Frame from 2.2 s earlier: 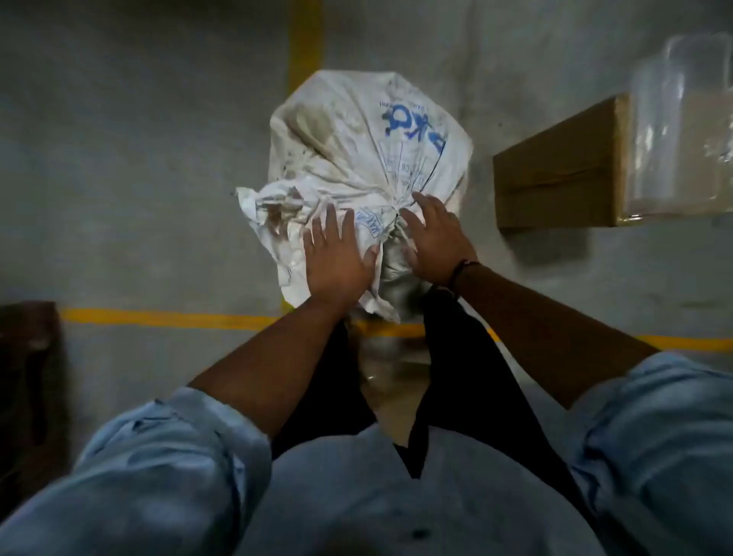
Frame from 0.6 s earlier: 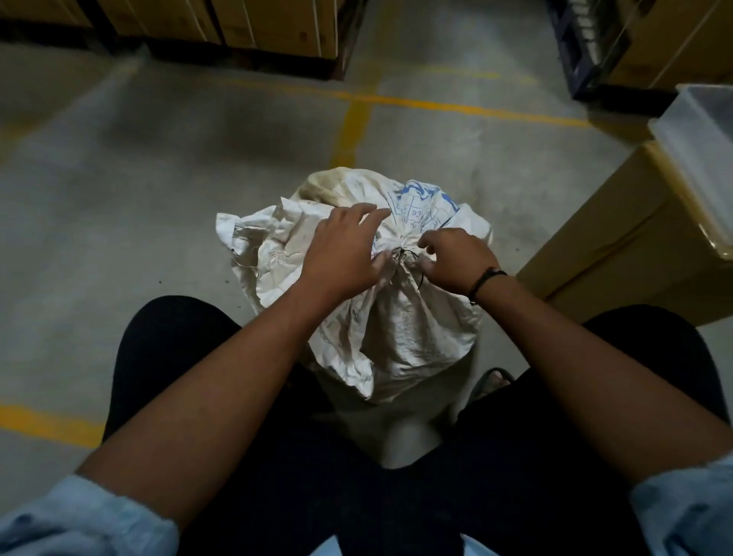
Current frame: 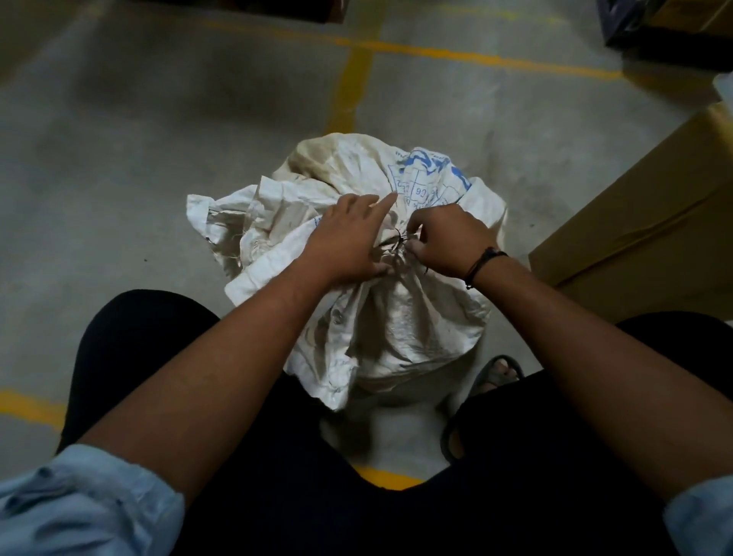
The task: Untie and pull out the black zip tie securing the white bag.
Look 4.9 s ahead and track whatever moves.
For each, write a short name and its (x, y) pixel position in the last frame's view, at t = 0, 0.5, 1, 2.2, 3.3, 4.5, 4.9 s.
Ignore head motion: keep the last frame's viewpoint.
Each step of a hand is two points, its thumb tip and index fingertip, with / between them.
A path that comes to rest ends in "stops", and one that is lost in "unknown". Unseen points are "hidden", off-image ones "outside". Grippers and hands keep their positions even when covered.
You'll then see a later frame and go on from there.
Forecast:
white woven sack with blue print: (364, 258) (369, 250) (369, 254) (363, 258) (374, 267) (376, 275) (378, 276)
black zip tie: (401, 240) (393, 217) (393, 225) (393, 235) (393, 245) (397, 269) (399, 265)
left hand: (390, 268)/(389, 189) (372, 206)/(357, 147) (373, 241)/(373, 216) (389, 240)/(371, 220) (392, 260)/(374, 246) (404, 287)/(376, 259) (398, 257)/(372, 271)
right hand: (411, 242)/(410, 238) (402, 226)/(409, 196) (415, 217)/(414, 222) (414, 255)/(413, 261) (382, 251)/(413, 268) (406, 280)/(410, 278) (413, 275)/(411, 272)

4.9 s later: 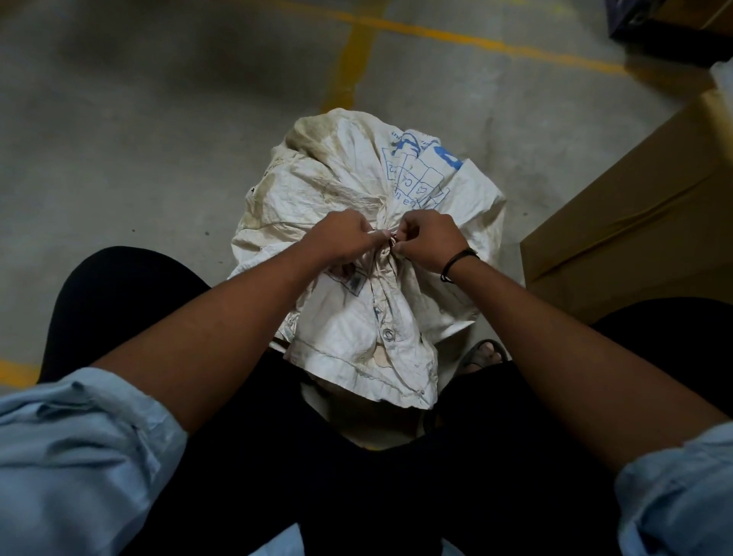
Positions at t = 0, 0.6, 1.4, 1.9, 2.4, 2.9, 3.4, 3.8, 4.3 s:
left hand: (389, 231)/(363, 244) (402, 238)/(364, 217) (379, 258)/(371, 233) (365, 250)/(368, 240) (368, 264)/(375, 254) (370, 266)/(376, 254) (390, 241)/(371, 245) (391, 243)/(372, 247) (401, 242)/(371, 225)

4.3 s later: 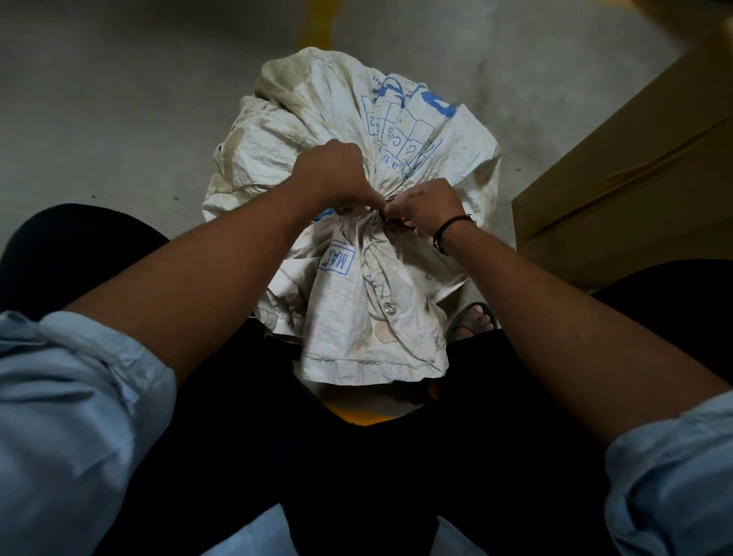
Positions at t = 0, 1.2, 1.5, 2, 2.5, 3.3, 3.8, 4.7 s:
black zip tie: (384, 207) (372, 205) (373, 199) (370, 195) (370, 193) (372, 196) stops
left hand: (385, 203)/(351, 185) (374, 200)/(345, 204) (367, 201)/(350, 207) (356, 195)/(353, 203) (356, 193)/(354, 205) (359, 197)/(353, 209) stops
right hand: (388, 212)/(394, 214) (380, 208)/(376, 211) (385, 221)/(377, 210) (379, 232)/(371, 205) (387, 203)/(374, 199) (389, 209)/(386, 214) (395, 219)/(388, 218) (380, 207)/(391, 216)

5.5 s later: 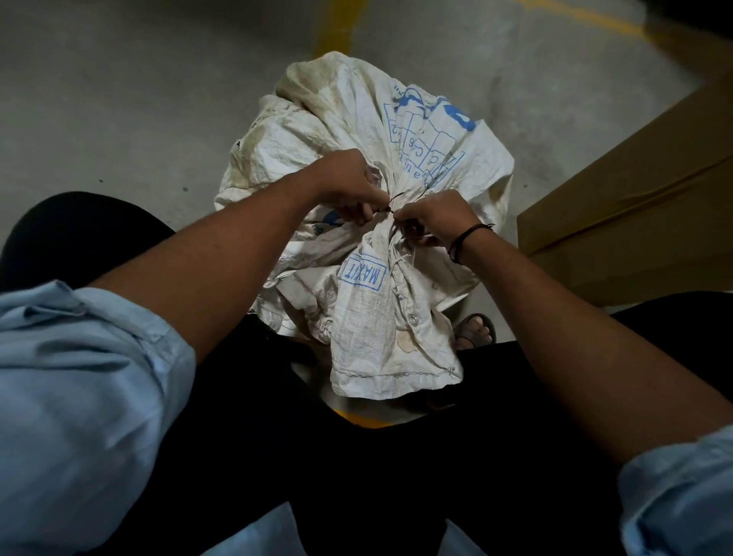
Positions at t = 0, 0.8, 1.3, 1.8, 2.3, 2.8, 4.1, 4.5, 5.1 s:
black zip tie: (392, 206) (394, 210) (394, 212) (392, 211) (387, 208) (391, 206) (391, 198) (402, 168) (418, 133)
left hand: (382, 205)/(371, 214) (380, 206)/(372, 215) (381, 206)/(370, 214) (380, 205)/(370, 213) (384, 202)/(372, 211) (385, 204)/(372, 214) (389, 201)/(386, 191) (396, 181)/(389, 179) (429, 101)/(421, 116)
right hand: (392, 217)/(405, 225) (407, 215)/(408, 221) (406, 216)/(410, 225) (401, 215)/(418, 225) (405, 187)/(410, 211) (404, 208)/(397, 208) (398, 196)/(399, 201) (414, 173)/(410, 163) (422, 150)/(417, 147)

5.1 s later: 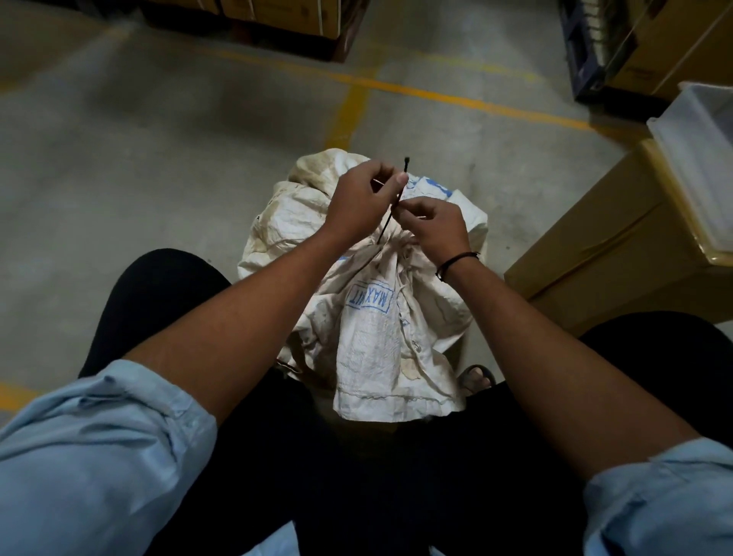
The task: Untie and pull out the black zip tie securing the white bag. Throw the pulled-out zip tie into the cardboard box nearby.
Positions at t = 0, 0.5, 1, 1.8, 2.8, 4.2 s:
black zip tie: (395, 201) (409, 172) (454, 139) outside outside hidden
left hand: (401, 178)/(397, 188) (384, 131)/(387, 143) (404, 84)/(406, 91) outside (684, 90)/(678, 87) (353, 246)/(358, 251)
right hand: (400, 213)/(396, 210) (413, 182)/(407, 185) (484, 202)/(481, 202) outside outside (418, 279)/(366, 243)

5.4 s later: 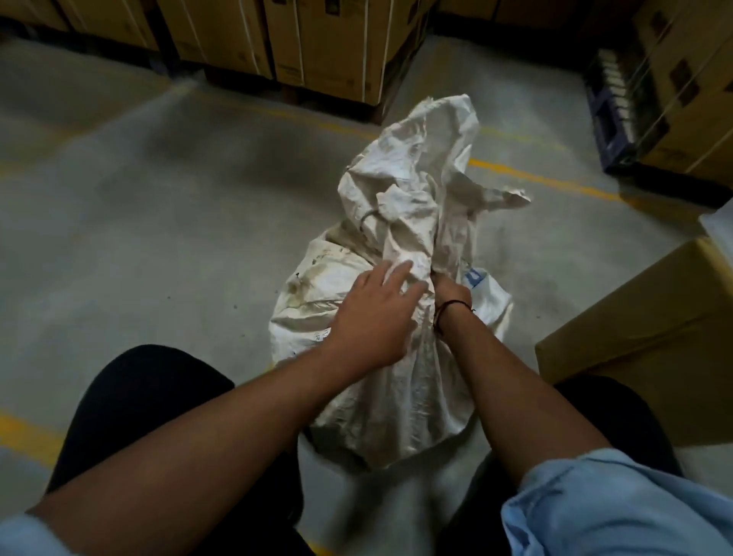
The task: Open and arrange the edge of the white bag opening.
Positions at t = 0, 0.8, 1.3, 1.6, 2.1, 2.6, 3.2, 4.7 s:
white woven sack with blue print: (395, 304) (417, 310) (427, 306) (457, 339) (448, 351) (450, 339) (473, 345) (442, 356)
left hand: (409, 323)/(422, 279) (448, 313)/(478, 290) (464, 272)/(475, 268) (481, 218)/(491, 198) (442, 270)/(470, 222) (451, 247)/(440, 200) (466, 234)/(463, 210) (416, 251)/(438, 212)
right hand: (422, 264)/(430, 283) (496, 220)/(563, 171) (511, 247)/(518, 240) (479, 281)/(489, 240) (476, 296)/(512, 233) (516, 266)/(530, 216) (520, 244)/(520, 200) (515, 259)/(534, 251)

